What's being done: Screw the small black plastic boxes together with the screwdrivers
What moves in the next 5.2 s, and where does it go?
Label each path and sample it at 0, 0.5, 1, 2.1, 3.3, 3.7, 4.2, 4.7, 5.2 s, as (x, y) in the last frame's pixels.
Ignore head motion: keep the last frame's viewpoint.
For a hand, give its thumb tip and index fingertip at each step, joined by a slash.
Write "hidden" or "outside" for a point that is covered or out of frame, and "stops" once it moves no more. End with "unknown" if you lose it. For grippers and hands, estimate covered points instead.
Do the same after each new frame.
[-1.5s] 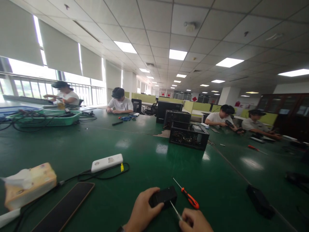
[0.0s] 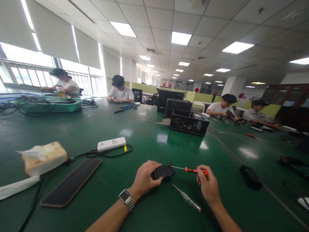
small black plastic box: (163, 172) (165, 174) (165, 172) (161, 171) (163, 171) (165, 171) (162, 173) (159, 177) (158, 177)
orange and black screwdriver: (192, 170) (193, 172) (189, 177) (195, 171) stops
clear-handled tester screwdriver: (188, 199) (188, 199) (188, 199) (188, 199) (182, 181) (175, 185) (189, 180) stops
left hand: (160, 177)/(162, 166) (162, 180)/(164, 170) (162, 178)/(164, 168) (159, 174)/(158, 166) (162, 175)/(160, 168) (162, 177)/(162, 167) (159, 178)/(158, 170) (156, 180)/(152, 172) (146, 160)/(142, 169)
right hand: (198, 170)/(197, 170) (198, 172)/(198, 172) (197, 176)/(196, 175) (201, 168)/(204, 171) (183, 183)/(183, 185) (176, 186)/(177, 188) (190, 184)/(190, 181) (202, 176)/(202, 180) (206, 171)/(206, 179)

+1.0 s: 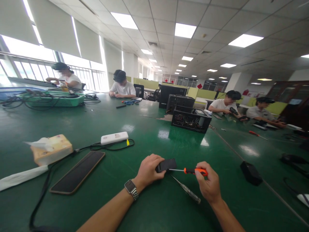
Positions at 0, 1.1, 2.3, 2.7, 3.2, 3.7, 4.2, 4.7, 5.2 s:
small black plastic box: (166, 166) (163, 164) (164, 165) (166, 165) (163, 167) (160, 170) stops
orange and black screwdriver: (190, 171) (196, 165) stops
clear-handled tester screwdriver: (188, 191) (188, 191) (183, 175) (176, 178) (190, 174) stops
left hand: (163, 171)/(166, 162) (160, 167)/(160, 160) (163, 169)/(162, 161) (164, 170)/(163, 161) (160, 171)/(160, 163) (157, 172)/(154, 165) (148, 154)/(144, 162) (145, 155)/(143, 153) (141, 163)/(135, 169)
right hand: (198, 170)/(197, 170) (202, 163)/(204, 166) (184, 177)/(184, 178) (177, 179)/(178, 181) (191, 178)/(190, 175) (203, 170)/(202, 174) (206, 166)/(206, 173) (206, 168)/(206, 168) (209, 173)/(207, 176)

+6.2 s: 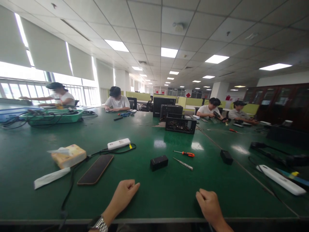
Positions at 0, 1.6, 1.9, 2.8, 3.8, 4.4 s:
orange and black screwdriver: (185, 153) (184, 152) (185, 147) (182, 137) (169, 140) (169, 140)
left hand: (138, 184)/(129, 191) (159, 162)/(160, 157) (160, 164)/(160, 157) stops
right hand: (197, 192)/(205, 205) (187, 156)/(187, 154) (189, 151)/(189, 151) (186, 130)/(185, 129) (172, 137)/(172, 135) (172, 139)/(171, 137)

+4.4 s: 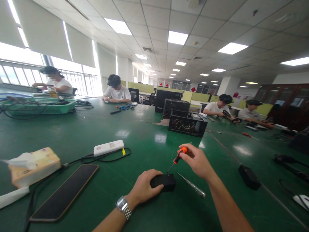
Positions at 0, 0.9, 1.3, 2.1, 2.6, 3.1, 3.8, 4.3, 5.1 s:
small black plastic box: (163, 182) (164, 182) (164, 182) (164, 182) (164, 182) (163, 182) (159, 176) stops
orange and black screwdriver: (177, 159) (174, 164) (173, 165) (173, 169) (179, 172) (192, 168) stops
clear-handled tester screwdriver: (193, 186) (193, 186) (193, 186) (193, 186) (193, 186) (193, 186) (181, 187) (181, 185) (179, 186)
left hand: (162, 186)/(164, 176) (162, 187)/(164, 177) (163, 187)/(164, 177) (162, 187)/(164, 176) (162, 186)/(164, 176) (162, 185)/(163, 176) (157, 177)/(156, 171) (158, 178)/(156, 172) (160, 179)/(159, 173)
right hand: (181, 155)/(178, 150) (178, 158)/(175, 153) (176, 159)/(173, 155) (170, 165)/(182, 167) (182, 171)/(181, 168) (196, 172)/(197, 172) (185, 188)/(184, 192) (184, 187)/(182, 190) (178, 187)/(177, 191)

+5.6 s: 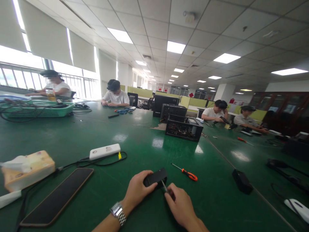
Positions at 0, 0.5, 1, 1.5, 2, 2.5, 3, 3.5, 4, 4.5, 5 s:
orange and black screwdriver: (186, 172) (186, 172) (190, 166) (176, 155) (171, 159) (170, 159) (171, 159) (169, 159) (169, 160) (170, 164) (167, 167)
clear-handled tester screwdriver: (166, 189) (182, 193) (185, 196) stops
right hand: (168, 193)/(168, 196) (187, 187)/(185, 183) (197, 165)/(196, 164) (180, 148)/(179, 144) (174, 154)/(172, 149) (173, 155)/(171, 150) (176, 153)/(174, 147) (173, 154)/(171, 149) (172, 157)/(169, 153) (173, 155)/(175, 157) (169, 159)/(171, 160)

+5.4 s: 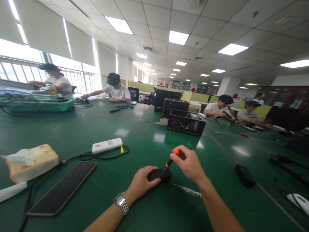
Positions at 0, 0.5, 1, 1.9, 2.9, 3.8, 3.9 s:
small black plastic box: (159, 175) (159, 175) (159, 175) (157, 174) (160, 171) (198, 160) (218, 164)
orange and black screwdriver: (169, 162) (169, 163) (180, 153) (175, 174) stops
clear-handled tester screwdriver: (187, 190) (187, 190) (187, 190) (179, 183) (169, 185) (173, 191) (173, 191)
left hand: (159, 180)/(159, 171) (159, 180)/(159, 171) (159, 180)/(159, 171) (156, 172)/(155, 169) (159, 177)/(158, 167) (158, 174)/(158, 165) (156, 171)/(156, 165)
right hand: (172, 155)/(173, 156) (167, 159)/(176, 162) (185, 157)/(185, 156) (180, 186)/(181, 189) (171, 186)/(171, 190) (201, 162)/(201, 157) (216, 162)/(219, 161)

